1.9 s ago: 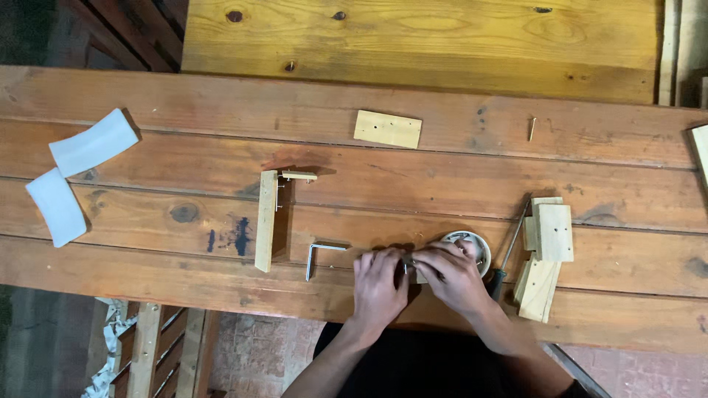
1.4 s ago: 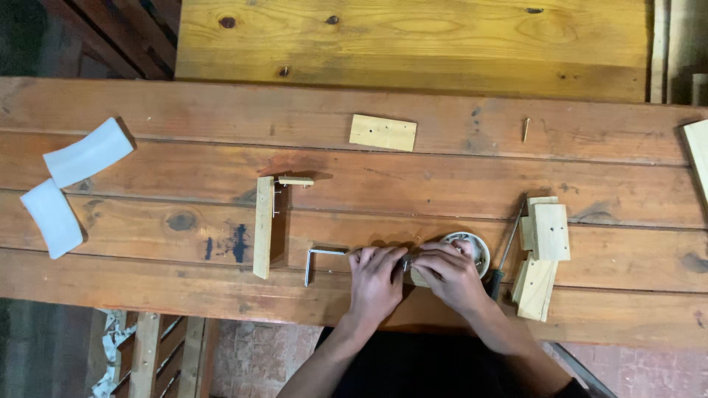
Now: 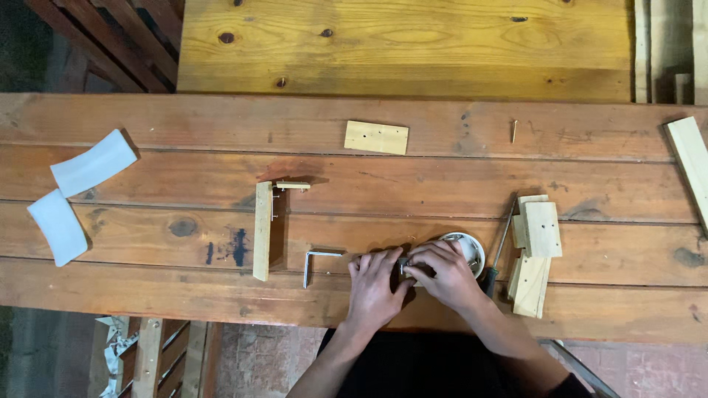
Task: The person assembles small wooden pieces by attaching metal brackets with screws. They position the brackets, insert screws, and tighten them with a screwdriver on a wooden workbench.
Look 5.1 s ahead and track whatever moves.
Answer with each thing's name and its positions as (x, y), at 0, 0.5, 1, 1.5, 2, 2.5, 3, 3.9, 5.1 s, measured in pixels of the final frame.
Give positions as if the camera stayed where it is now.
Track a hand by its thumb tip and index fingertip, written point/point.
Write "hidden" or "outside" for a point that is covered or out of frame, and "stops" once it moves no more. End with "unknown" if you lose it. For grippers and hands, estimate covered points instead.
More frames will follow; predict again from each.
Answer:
screwdriver with black and green handle: (497, 253) (497, 253) (497, 253) (497, 253) (497, 253) (497, 253) (497, 253) (497, 253) (489, 310)
right hand: (405, 269)/(411, 265) (408, 270)/(406, 265) (404, 269)/(409, 265) (408, 269)/(405, 263) (407, 268)/(411, 267) (407, 269)/(409, 267) (407, 269)/(406, 262) (500, 295)/(480, 286) (481, 339)/(508, 324)

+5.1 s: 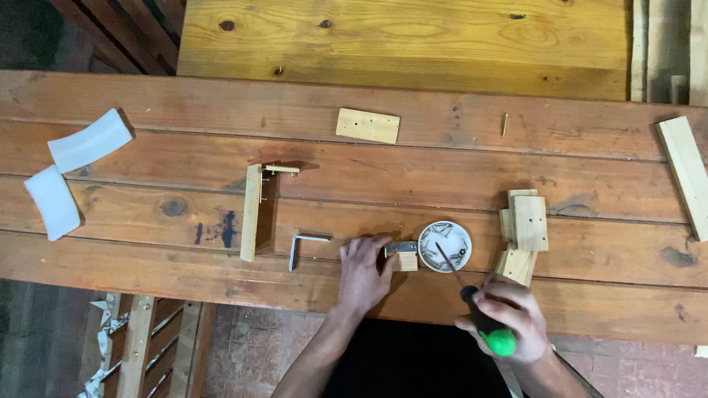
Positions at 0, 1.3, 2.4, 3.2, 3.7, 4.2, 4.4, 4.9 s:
screwdriver with black and green handle: (468, 292) (429, 269) (417, 270) (406, 270) (411, 273) stops
left hand: (395, 256)/(388, 239) (395, 258)/(392, 241) (393, 256)/(392, 242) (394, 253)/(394, 241) (393, 256)/(396, 239) (404, 260)/(403, 250) (402, 256)/(401, 252) (397, 256)/(398, 243)
right hand: (460, 323)/(485, 305) (430, 292)/(445, 266) (404, 284)/(411, 271) (395, 284)/(404, 262) (416, 287)/(424, 265) (423, 282)/(409, 272) (416, 292)/(406, 268) (409, 315)/(410, 292)

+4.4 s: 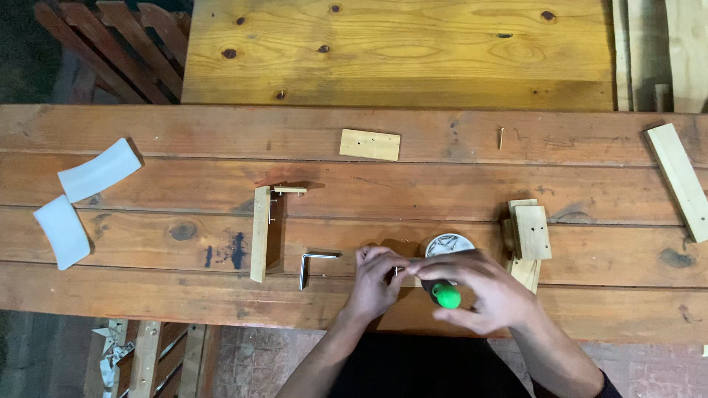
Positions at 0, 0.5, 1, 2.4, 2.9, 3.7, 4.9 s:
screwdriver with black and green handle: (426, 283) (424, 287) (431, 284) (419, 285) (422, 288) (514, 320) (494, 265)
right hand: (428, 305)/(418, 282) (423, 328)/(423, 305) (416, 313)/(433, 285) (409, 321)/(419, 295) (406, 316)/(424, 290) (515, 372)/(527, 314) (447, 307)/(466, 281)

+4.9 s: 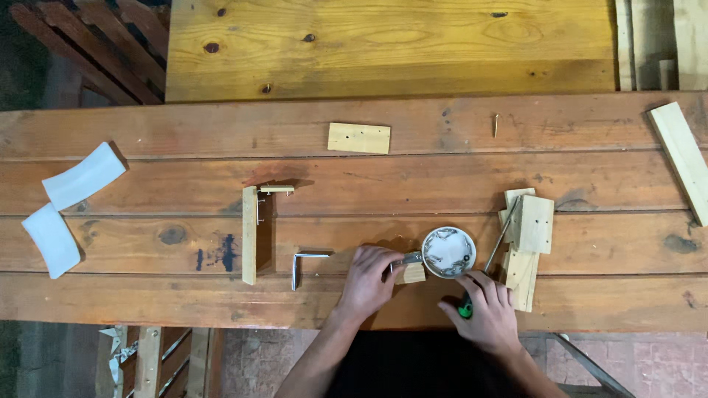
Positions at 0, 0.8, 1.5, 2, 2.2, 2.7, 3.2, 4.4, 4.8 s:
small wooden block with metal bracket: (409, 266) (391, 274) (412, 288) (477, 289) (495, 289) (500, 252) (479, 242) (392, 264) (396, 253)
rectangular wooden piece with drilled holes: (535, 224) (535, 224) (535, 224) (535, 224) (535, 224) (535, 224) (529, 226) (376, 295) (386, 281)
left hand: (404, 269)/(402, 261) (368, 289)/(367, 268) (403, 291)/(404, 266) (467, 287)/(467, 273) (484, 287)/(484, 271) (490, 250)/(487, 237) (464, 242)/(465, 227) (356, 269)/(369, 254) (373, 287)/(381, 244)
right hand: (443, 303)/(462, 277) (388, 288)/(387, 263) (404, 303)/(410, 281) (471, 312)/(492, 289) (492, 309)/(514, 289) (534, 263)/(551, 246) (500, 249)/(540, 229) (386, 314)/(393, 309) (398, 304)/(402, 299)

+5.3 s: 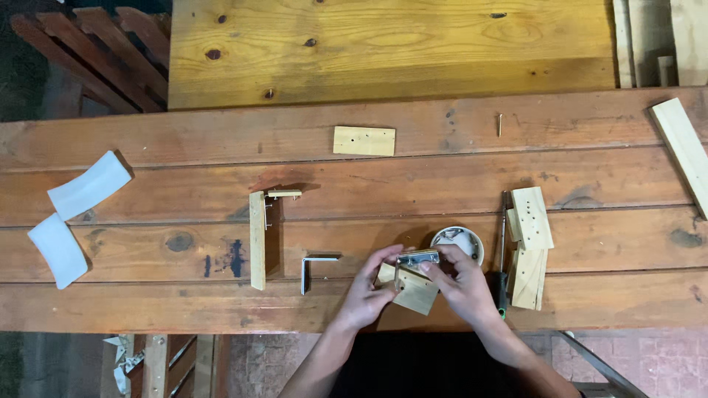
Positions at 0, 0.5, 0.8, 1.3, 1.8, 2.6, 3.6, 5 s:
small wooden block with metal bracket: (420, 261) (434, 269) (434, 269) (427, 272) (422, 278) (422, 283) stops
rectangular wooden piece with drilled holes: (407, 289) (392, 272) (397, 273) (393, 274) stops
left hand: (400, 285)/(402, 249) (386, 271)/(376, 241) (390, 283)/(389, 249) (395, 272)/(392, 254) (393, 276)/(383, 260) (397, 296)/(394, 275) (388, 297)/(393, 278) (409, 296)/(404, 273)
right hand: (423, 267)/(426, 253) (434, 266)/(443, 259) (433, 273)/(442, 260) (425, 280)/(436, 266) (424, 283)/(421, 266) (408, 313)/(413, 270) (419, 305)/(419, 266) (447, 262)/(443, 254)

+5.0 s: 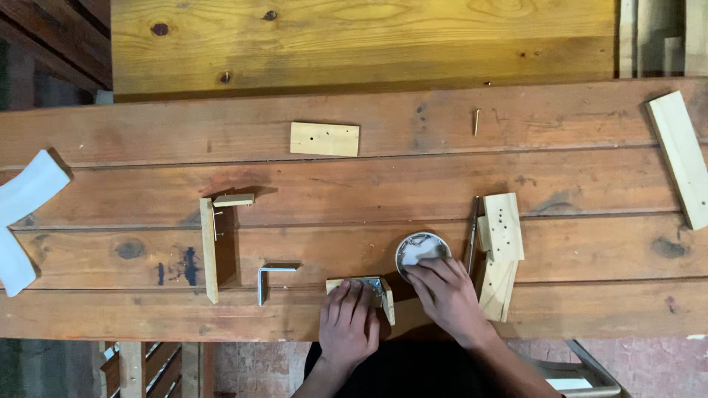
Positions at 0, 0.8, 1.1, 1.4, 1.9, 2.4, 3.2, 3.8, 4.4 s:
round white dish of screws: (423, 258) (401, 249) (372, 248) (365, 251) stops
left hand: (373, 310)/(368, 286) (370, 314)/(368, 288) (370, 316)/(368, 286) (368, 317)/(367, 287) (369, 317)/(366, 286) (369, 323)/(366, 291) (366, 326)/(368, 292) (364, 326)/(365, 290) (361, 320)/(365, 291)
right hand: (411, 278)/(407, 270) (388, 253)/(383, 252) (356, 258)/(354, 253) (357, 260)/(352, 262) (355, 291)/(349, 285) (362, 292)/(360, 288) (357, 291)/(366, 283) (363, 306)/(371, 291) (423, 345)/(422, 332)

